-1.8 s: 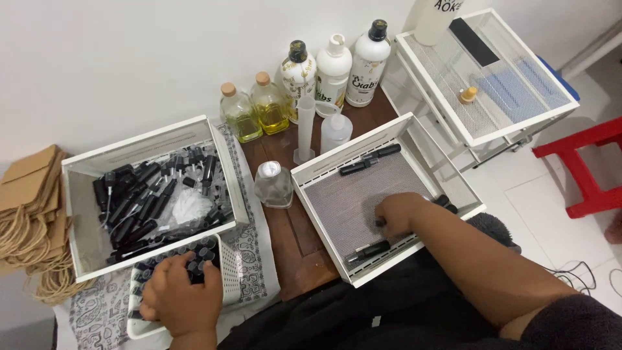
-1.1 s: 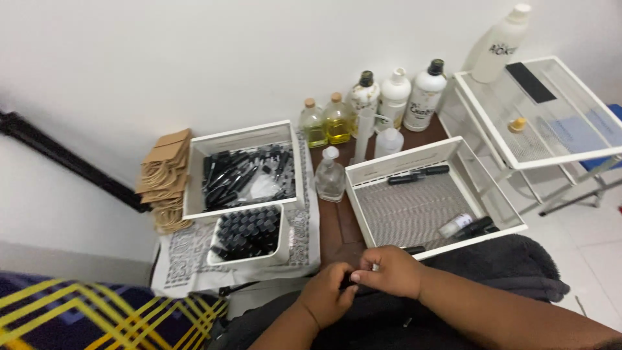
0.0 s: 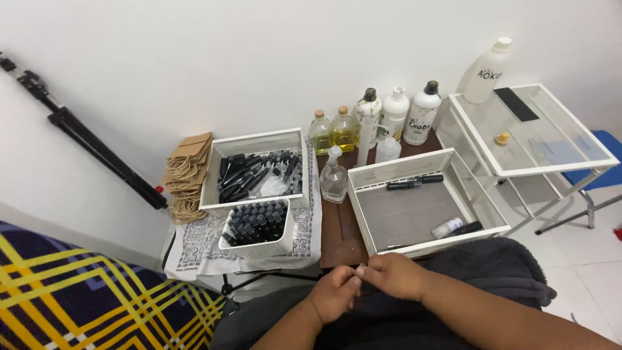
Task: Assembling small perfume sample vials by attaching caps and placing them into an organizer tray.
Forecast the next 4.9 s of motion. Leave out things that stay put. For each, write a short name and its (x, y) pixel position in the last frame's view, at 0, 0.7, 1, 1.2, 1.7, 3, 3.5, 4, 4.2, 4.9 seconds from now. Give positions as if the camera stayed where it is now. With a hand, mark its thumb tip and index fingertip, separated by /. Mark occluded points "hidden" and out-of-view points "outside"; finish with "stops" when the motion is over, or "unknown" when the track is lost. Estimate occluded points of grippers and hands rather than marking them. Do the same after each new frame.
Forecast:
black perfume spray vial: (354, 275) (306, 262) (321, 265) (321, 266) (316, 257) (316, 255) (313, 254) (317, 254) (316, 255) (311, 255)
crumpled white tissue: hidden (392, 237) (355, 278) (351, 281) (347, 249) (334, 251) (332, 251) (336, 259) (338, 252) (328, 252)
left hand: (360, 280)/(357, 285) (313, 253)/(310, 258) (340, 271)/(338, 259) (338, 271)/(333, 259) (334, 261)/(328, 254) (327, 249)/(329, 253) (321, 244)/(325, 249) (331, 255)/(330, 259) (330, 252)/(331, 257) (324, 251)/(323, 256)
right hand: (358, 271)/(376, 282) (386, 211)/(383, 230) (335, 256)/(338, 267) (332, 255)/(339, 271) (349, 251)/(348, 238) (334, 250)/(325, 248) (330, 265)/(323, 244) (333, 259)/(333, 260) (336, 254)/(338, 253) (328, 253)/(325, 253)

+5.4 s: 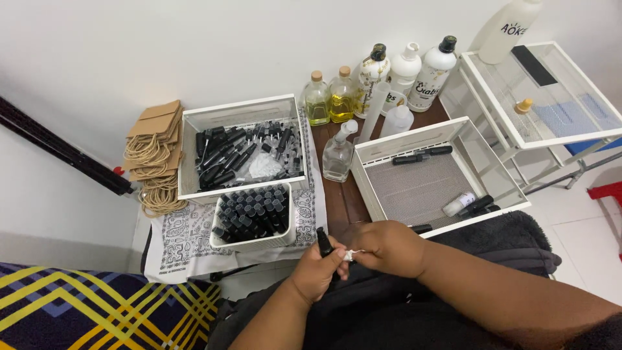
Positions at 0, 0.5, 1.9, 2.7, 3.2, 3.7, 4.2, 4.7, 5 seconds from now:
black perfume spray vial: (327, 249) (336, 259) (330, 243) (328, 241) (326, 243) (335, 244) (342, 251) (330, 247) (337, 251)
crumpled white tissue: (350, 255) (363, 264) (355, 238) (354, 239) (354, 238) (352, 246) (365, 224) (366, 239) (363, 246)
small clear vial cap: hidden hidden hidden hidden hidden hidden (352, 255) (342, 239) (336, 229)
left hand: (343, 251)/(342, 252) (353, 263)/(349, 263) (345, 244)/(343, 239) (347, 244)/(341, 237) (342, 242)/(340, 238) (347, 254)/(349, 242) (354, 261)/(354, 258) (347, 240)/(340, 246) (343, 238)/(350, 242)
right hand: (352, 256)/(352, 253) (354, 265)/(366, 261) (357, 240)/(358, 242) (351, 243)/(351, 245) (355, 241)/(356, 240) (349, 248)/(349, 241) (361, 230)/(360, 223) (346, 251)/(353, 248) (350, 255)/(347, 250)

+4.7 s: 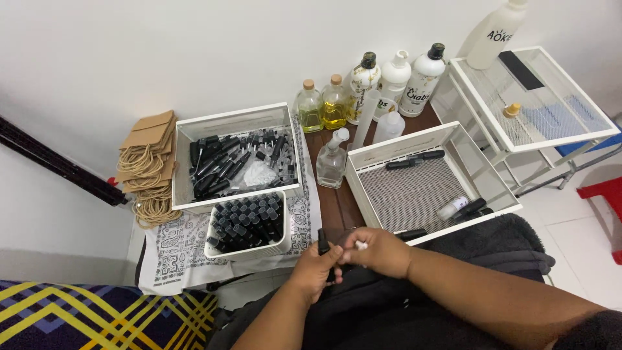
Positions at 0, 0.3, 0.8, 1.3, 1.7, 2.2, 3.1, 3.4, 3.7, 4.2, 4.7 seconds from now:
black perfume spray vial: (326, 254) (332, 257) (336, 263) (312, 259) (227, 223) (254, 224) (240, 230) (212, 236) stops
crumpled white tissue: (361, 245) (358, 252) (357, 248) (380, 228) hidden hidden hidden hidden hidden hidden hidden
small clear vial cap: (337, 246) (331, 236) (341, 247) (277, 232) (222, 220) (254, 221) (240, 227) hidden hidden hidden hidden
left hand: (342, 246)/(335, 252) (338, 244)/(345, 248) (333, 245)/(348, 243) (307, 245)/(313, 261) (236, 227)/(235, 218) (266, 223)/(257, 222) (247, 231)/(240, 223) (215, 238)/(201, 225) (214, 239)/(210, 234) (230, 239)/(213, 227) (217, 242)/(208, 225)
right hand: (341, 258)/(348, 254) (345, 261)/(342, 256) (339, 255)/(330, 246) (363, 234)/(369, 236) (442, 189)/(446, 195) (443, 220)/(439, 218) (442, 218)/(442, 214) (440, 218)/(439, 211) (438, 215)/(440, 212) (435, 214)/(437, 212) (433, 219)/(437, 213)

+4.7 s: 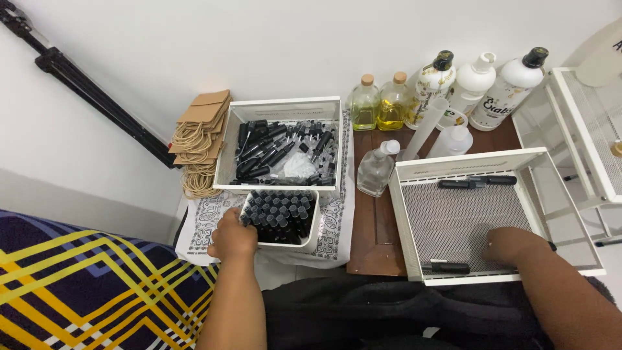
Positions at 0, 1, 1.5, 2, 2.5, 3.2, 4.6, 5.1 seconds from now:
black perfume spray vial: (246, 222) (250, 218) (266, 220) (280, 220) (274, 220) (264, 221) hidden hidden
black perfume spray vial: (446, 268) (446, 268) (446, 268) (446, 268) (446, 268) (444, 255) (369, 287) (362, 277)
crumpled white tissue: hidden hidden hidden hidden hidden hidden (374, 294) (360, 274)
small clear vial cap: (427, 267) (427, 267) (427, 267) (427, 267) (427, 267) hidden (359, 256) (361, 247)
left hand: (247, 231)/(242, 212) (249, 228)/(245, 207) (282, 220)/(268, 207) (290, 229)/(278, 219) (289, 221)/(275, 214) (273, 216)/(268, 212) (358, 272)/(388, 276) (358, 263)/(373, 276)
right hand: (485, 256)/(491, 250) (486, 253)/(492, 248) (486, 253)/(493, 249) (486, 253)/(495, 252) (480, 247)/(490, 246) (455, 266)/(454, 252) (372, 300)/(372, 293) (364, 281)/(368, 282)

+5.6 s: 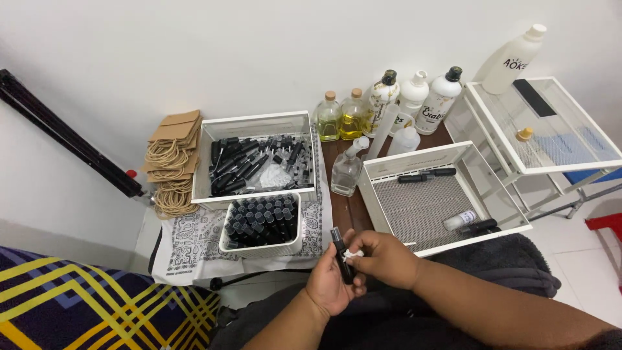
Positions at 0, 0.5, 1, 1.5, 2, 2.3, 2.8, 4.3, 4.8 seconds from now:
black perfume spray vial: (342, 256) (344, 255) (357, 261) (364, 280) (340, 259) (340, 262) (336, 257) stops
crumpled white tissue: (353, 256) (381, 252) (380, 257) (380, 264) (379, 270) (372, 277) (370, 256) (358, 258) (355, 254)
small clear vial cap: (335, 234) (338, 233) hidden hidden hidden hidden (349, 256) (348, 258) hidden
left hand: (333, 242)/(351, 233) (335, 244)/(356, 244) (362, 264)/(361, 261) (368, 270)/(373, 284) (362, 271)/(351, 258) (358, 267)/(351, 257) (353, 262)/(345, 251) (348, 254)/(348, 258) (348, 255)/(345, 253)
right hand: (348, 261)/(354, 255) (372, 243)/(370, 235) (354, 250)/(381, 260) (363, 266)/(382, 268) (362, 247)/(367, 263) (351, 251)/(358, 268) (364, 251)/(364, 248) (360, 262)/(349, 254) (357, 254)/(352, 253)

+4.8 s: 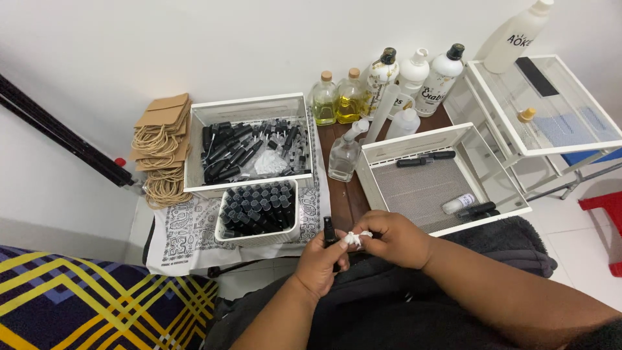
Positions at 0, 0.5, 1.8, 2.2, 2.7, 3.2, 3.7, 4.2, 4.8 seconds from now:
black perfume spray vial: (331, 242) (334, 242) (332, 245) (332, 244) (333, 246) (326, 237) (333, 243) (331, 240) (321, 233)
left hand: (348, 240)/(344, 238) (354, 248)/(351, 242) (339, 234)/(339, 241) (347, 239)/(341, 238) (351, 248)/(344, 240) (340, 238)/(338, 236) (351, 246)/(346, 237) (349, 244)/(345, 234) (339, 234)/(333, 231)

